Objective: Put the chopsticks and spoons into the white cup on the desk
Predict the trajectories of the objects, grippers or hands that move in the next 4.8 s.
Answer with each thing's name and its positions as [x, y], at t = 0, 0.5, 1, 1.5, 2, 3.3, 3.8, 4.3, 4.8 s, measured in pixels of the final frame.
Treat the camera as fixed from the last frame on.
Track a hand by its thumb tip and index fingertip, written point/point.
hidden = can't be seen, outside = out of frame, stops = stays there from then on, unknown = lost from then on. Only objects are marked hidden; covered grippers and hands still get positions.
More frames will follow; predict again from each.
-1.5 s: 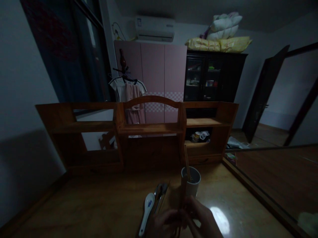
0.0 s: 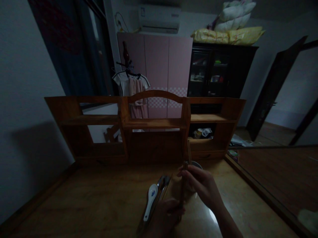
wooden chopstick: [183, 188] [183, 192] [183, 212] [186, 207] [192, 198] [183, 196] [187, 190] [195, 195] [187, 200]
wooden chopstick: [182, 188] [181, 193] [180, 212] [180, 205] [170, 185] [168, 192] stops
wooden chopstick: [160, 200] [160, 200] [160, 200] [160, 200] hidden [166, 181] [168, 187] [169, 193] [181, 198]
left hand: [184, 209]/[185, 211] [184, 212]/[186, 213] [187, 218]/[191, 222] [182, 211]/[187, 199] [169, 205]/[172, 182] [166, 192]/[167, 186] unknown
right hand: [184, 172]/[180, 172] [185, 174]/[180, 175] [189, 207]/[185, 205] [198, 189]/[192, 184] [203, 176]/[200, 173] [194, 182]/[193, 187] [190, 185]/[186, 187] [199, 185]/[195, 179] [189, 192]/[186, 194]

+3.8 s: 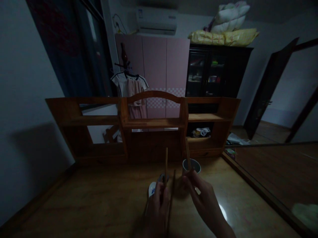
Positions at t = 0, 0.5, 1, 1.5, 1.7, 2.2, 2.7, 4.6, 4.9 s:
wooden chopstick: [185, 184] [193, 188] [185, 193] [183, 192] stops
wooden chopstick: [167, 182] [168, 187] [179, 191] [181, 191] [180, 190] stops
right hand: [187, 179]/[185, 181] [196, 179]/[192, 174] [187, 185]/[184, 187] [184, 187]/[181, 191] [184, 187]/[183, 193] [182, 187]/[181, 190] [183, 186]/[186, 195] stops

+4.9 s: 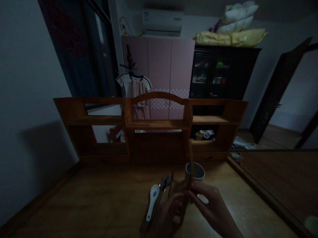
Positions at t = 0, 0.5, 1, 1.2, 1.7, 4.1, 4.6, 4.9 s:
wooden chopstick: [187, 195] [219, 165] [202, 162] [201, 163] [199, 162] [202, 164] stops
wooden chopstick: [185, 195] [218, 163] [201, 161] [200, 162] [198, 162] [200, 163] stops
left hand: [178, 200]/[185, 198] [172, 196]/[175, 187] [173, 199]/[176, 189] [174, 199]/[177, 189] [176, 201]/[179, 190] [164, 193]/[163, 186] [162, 194]/[163, 188] [171, 200]/[172, 189]
right hand: [187, 191]/[189, 200] [223, 162]/[223, 168] [204, 151]/[205, 158] [201, 154]/[203, 160] [199, 154]/[201, 160] unknown

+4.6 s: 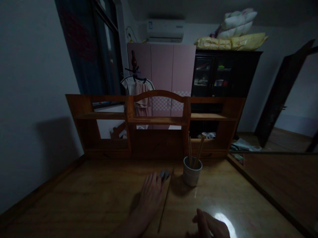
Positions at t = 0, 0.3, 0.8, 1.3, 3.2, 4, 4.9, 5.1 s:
wooden chopstick: [165, 200] [165, 200] [167, 201] [170, 179] [177, 186] [178, 191] [187, 187] [187, 188]
wooden chopstick: hidden hidden [165, 199] [169, 180] [179, 187] [181, 190] [189, 188] [189, 188]
left hand: [160, 184]/[161, 180] [168, 189]/[170, 181] [167, 198]/[169, 190] [170, 185]/[169, 185] [173, 203]/[179, 206] [179, 207]/[185, 205] [186, 218]/[189, 216] [185, 219]/[190, 216]

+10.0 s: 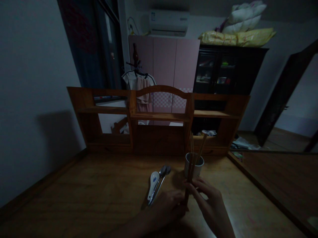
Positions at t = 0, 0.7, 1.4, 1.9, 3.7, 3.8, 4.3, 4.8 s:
wooden chopstick: [188, 183] [188, 184] [187, 184] [188, 184] [217, 182] [218, 174] [222, 150] [212, 151]
wooden chopstick: [190, 184] [190, 184] [189, 185] [190, 184] [218, 187] [219, 178] [223, 152] [213, 153]
left hand: [185, 210]/[189, 208] [186, 210]/[186, 209] [187, 211]/[186, 209] [186, 212]/[186, 209] [187, 203]/[193, 197] [183, 198]/[191, 193] [186, 205]/[182, 211] [186, 213]/[176, 225]
right hand: [191, 185]/[186, 187] [190, 184]/[184, 183] [190, 184]/[185, 186] [190, 185]/[185, 186] [248, 164]/[244, 166] unknown

